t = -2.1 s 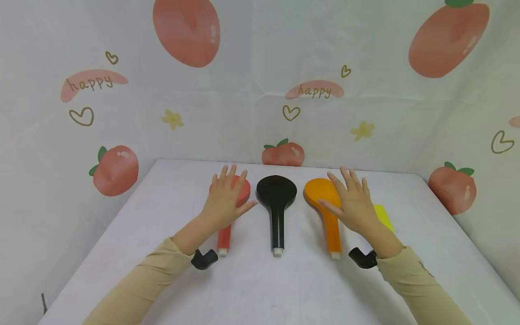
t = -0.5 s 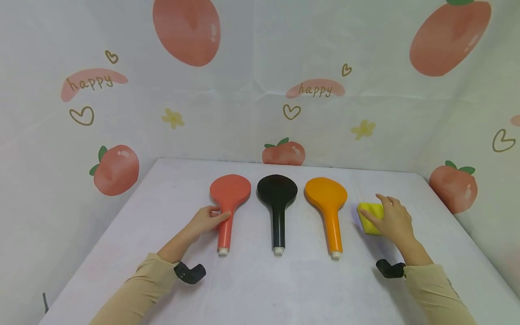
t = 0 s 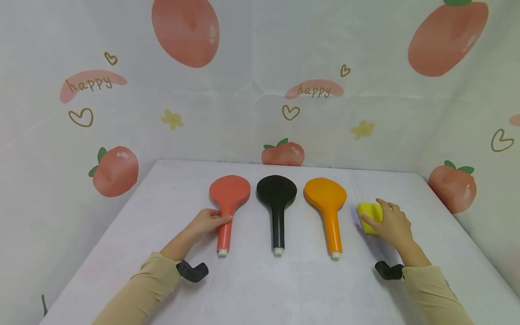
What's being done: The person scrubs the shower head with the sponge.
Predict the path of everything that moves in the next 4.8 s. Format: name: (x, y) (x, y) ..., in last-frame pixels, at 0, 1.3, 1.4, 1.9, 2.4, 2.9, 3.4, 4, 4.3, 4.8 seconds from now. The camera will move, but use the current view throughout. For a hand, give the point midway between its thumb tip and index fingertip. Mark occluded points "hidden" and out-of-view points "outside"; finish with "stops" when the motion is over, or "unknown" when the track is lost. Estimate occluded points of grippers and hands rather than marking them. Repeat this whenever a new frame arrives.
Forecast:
coral red shower head: (228, 202) (253, 195) (255, 195) (272, 199) (275, 207) stops
yellow sponge: (371, 217) (369, 215) (367, 210) (328, 188) (290, 198) (302, 187) (289, 193) (293, 188) (310, 174) (311, 171)
left hand: (222, 218) (251, 217) (254, 218) (268, 224) (274, 229) stops
right hand: (369, 210) (369, 212) (366, 207) (327, 190) (287, 206) (298, 197) (291, 204) (296, 201) (308, 189) (308, 183)

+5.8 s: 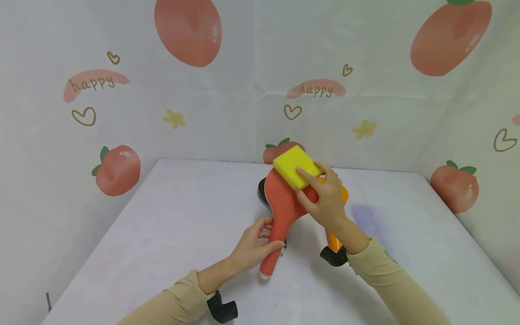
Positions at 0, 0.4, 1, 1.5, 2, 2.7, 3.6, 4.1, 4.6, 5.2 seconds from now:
yellow sponge: (297, 168) (288, 178) (279, 194) (278, 197) (306, 185) (308, 188) (304, 185) (312, 173) (308, 187) (317, 182)
left hand: (279, 235) (280, 236) (279, 235) (280, 235) (275, 231) (276, 230) (277, 234) (277, 235) (270, 230) (269, 228)
right hand: (298, 180) (290, 191) (282, 208) (281, 211) (307, 200) (311, 203) (308, 200) (316, 188) (312, 202) (323, 193)

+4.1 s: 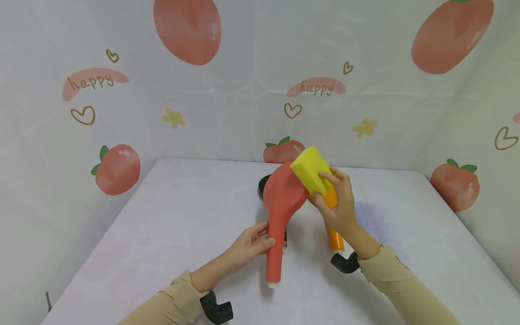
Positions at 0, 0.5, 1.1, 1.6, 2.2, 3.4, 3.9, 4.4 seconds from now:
yellow sponge: (313, 172) (308, 186) (318, 181) (322, 170) (326, 169) (326, 170) (321, 172) (302, 182)
left hand: (277, 235) (270, 229) (269, 227) (267, 228) (265, 227) (260, 221) stops
right hand: (316, 187) (312, 201) (323, 192) (329, 177) (336, 175) (333, 177) (322, 183) (304, 194)

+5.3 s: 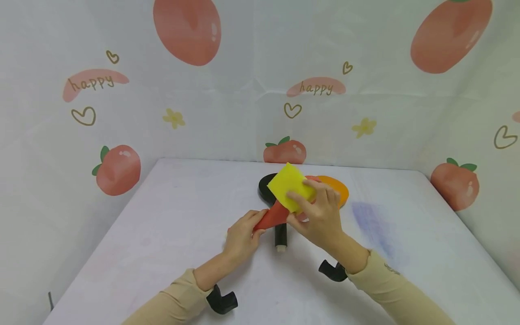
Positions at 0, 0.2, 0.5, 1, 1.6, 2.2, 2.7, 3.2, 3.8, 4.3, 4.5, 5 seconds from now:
coral red shower head: (280, 213) (293, 203) (297, 195) (272, 189) (272, 198) (274, 204) (275, 216) (281, 221) (288, 214) (286, 219) (288, 214) (284, 211)
yellow sponge: (292, 188) (280, 197) (274, 202) (287, 204) (302, 194) (292, 193) (287, 197) (281, 199) (310, 174) (285, 192) (296, 183) (295, 194)
left hand: (265, 221) (265, 224) (266, 227) (264, 218) (267, 218) (279, 230) (280, 233) (281, 234) (281, 239) (283, 239) (282, 240) (279, 237)
right hand: (287, 202) (276, 213) (275, 218) (288, 220) (304, 211) (294, 211) (290, 216) (283, 214) (305, 188) (284, 207) (295, 196) (295, 207)

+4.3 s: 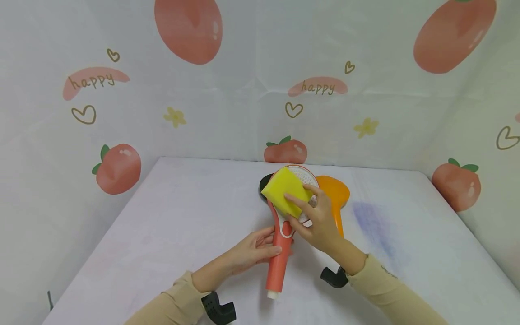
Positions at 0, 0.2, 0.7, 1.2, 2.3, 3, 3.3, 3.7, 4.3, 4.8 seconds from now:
coral red shower head: (287, 219) (289, 214) (285, 212) (283, 209) (274, 196) (272, 198) (271, 202) (273, 203) (268, 198) (267, 201)
yellow sponge: (287, 192) (298, 184) (296, 194) (310, 185) (289, 214) (286, 222) (284, 227) (287, 226) (283, 221) (281, 237)
left hand: (284, 239) (283, 240) (280, 237) (279, 235) (274, 226) (272, 225) (260, 206) (260, 207) (257, 203) (254, 201)
right hand: (286, 207) (297, 197) (296, 207) (307, 197) (289, 230) (289, 238) (287, 242) (289, 239) (283, 235) (284, 248)

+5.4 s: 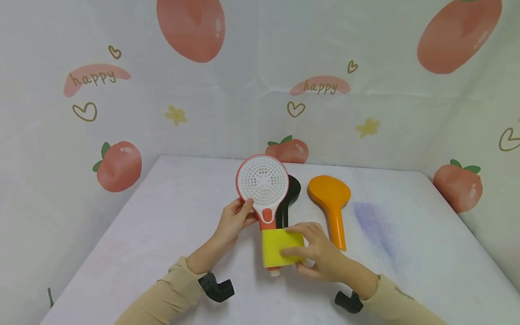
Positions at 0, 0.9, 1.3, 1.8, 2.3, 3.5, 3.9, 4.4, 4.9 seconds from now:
yellow sponge: (283, 247) (285, 247) (288, 230) (278, 254) (274, 248) (283, 258) (283, 235) (284, 234) (285, 253)
left hand: (252, 201) (251, 200) (251, 200) (248, 198) (250, 200) (241, 196) (244, 197) (247, 198) (249, 198)
right hand: (286, 257) (290, 257) (290, 243) (281, 267) (275, 264) (288, 271) (289, 250) (290, 249) (291, 269)

